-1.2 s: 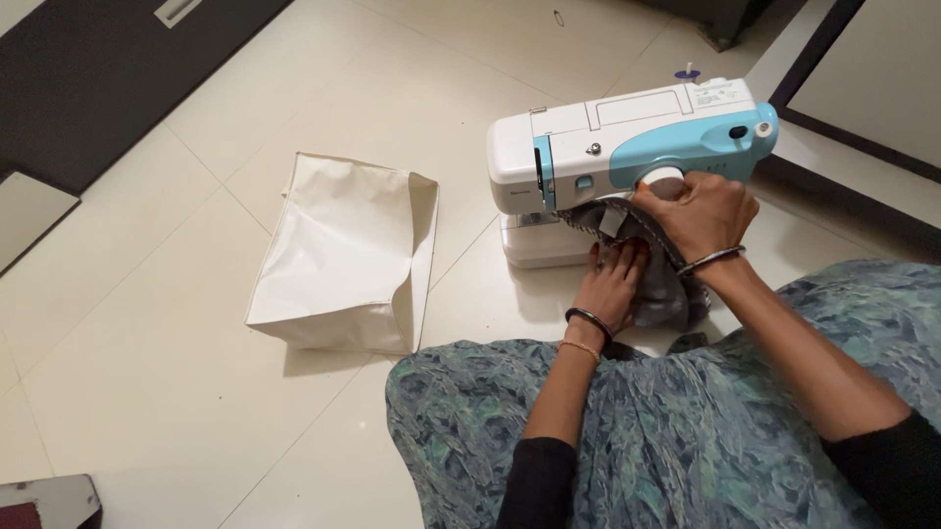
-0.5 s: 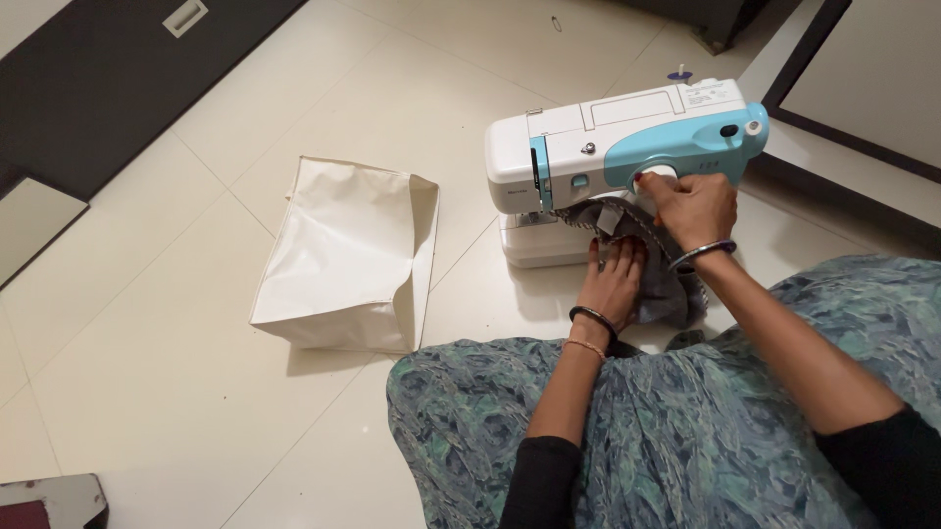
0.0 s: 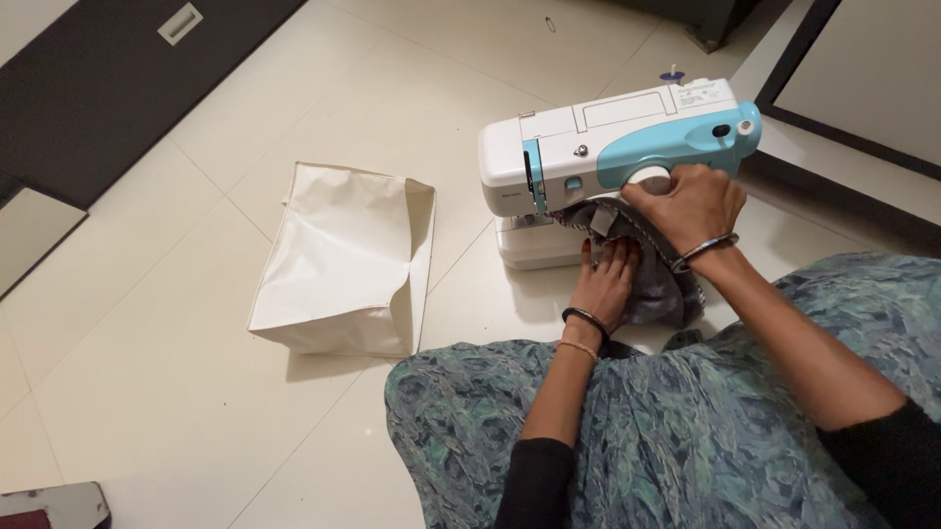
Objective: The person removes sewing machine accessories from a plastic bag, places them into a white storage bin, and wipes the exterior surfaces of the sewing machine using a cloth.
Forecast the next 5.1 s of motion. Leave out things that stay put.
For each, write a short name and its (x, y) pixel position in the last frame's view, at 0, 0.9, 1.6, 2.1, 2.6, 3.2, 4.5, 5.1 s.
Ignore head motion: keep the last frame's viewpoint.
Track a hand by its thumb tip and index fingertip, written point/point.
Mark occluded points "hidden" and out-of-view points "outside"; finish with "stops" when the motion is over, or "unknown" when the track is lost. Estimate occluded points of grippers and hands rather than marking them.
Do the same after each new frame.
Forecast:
grey cloth with striped trim: (651, 267) (605, 263) (594, 263) (592, 265) (592, 266) (578, 256) (523, 273) (597, 265)
left hand: (624, 296)/(637, 243) (543, 277)/(536, 233) (536, 231)/(539, 192) (545, 239)/(542, 199) (543, 250)/(536, 208) (520, 256)/(494, 242) (477, 279)/(502, 271) (464, 267)/(502, 258)
right hand: (627, 188)/(664, 195) (582, 246)/(581, 212) (565, 222)/(575, 219) (562, 221)/(573, 216) (562, 220)/(573, 220) (566, 192)/(575, 197) (491, 261)/(496, 224) (588, 233)/(589, 220)

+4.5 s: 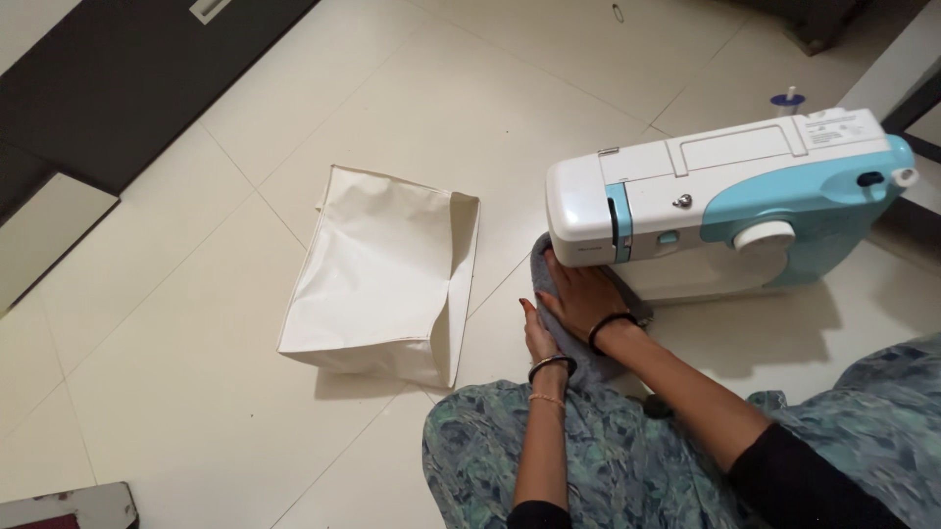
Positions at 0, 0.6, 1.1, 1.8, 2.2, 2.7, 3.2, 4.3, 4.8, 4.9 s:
grey cloth with striped trim: (579, 312) (670, 313) (649, 289) (730, 279) (695, 205) (788, 175) (729, 200) (920, 151) outside outside
left hand: (521, 303)/(546, 292) (508, 292)/(548, 280) (527, 297)/(559, 288) (555, 252)/(543, 227) (565, 158)/(509, 148) (598, 171)/(566, 138) (582, 177)/(569, 153) (682, 177)/(681, 148) (628, 177)/(614, 152) (610, 159)/(606, 148)
right hand: (543, 296)/(550, 253) (661, 276)/(661, 258) (646, 212)/(650, 211) (751, 249)/(771, 232) (593, 209)/(580, 174) (818, 112)/(817, 105) (644, 181)/(638, 143) outside outside outside

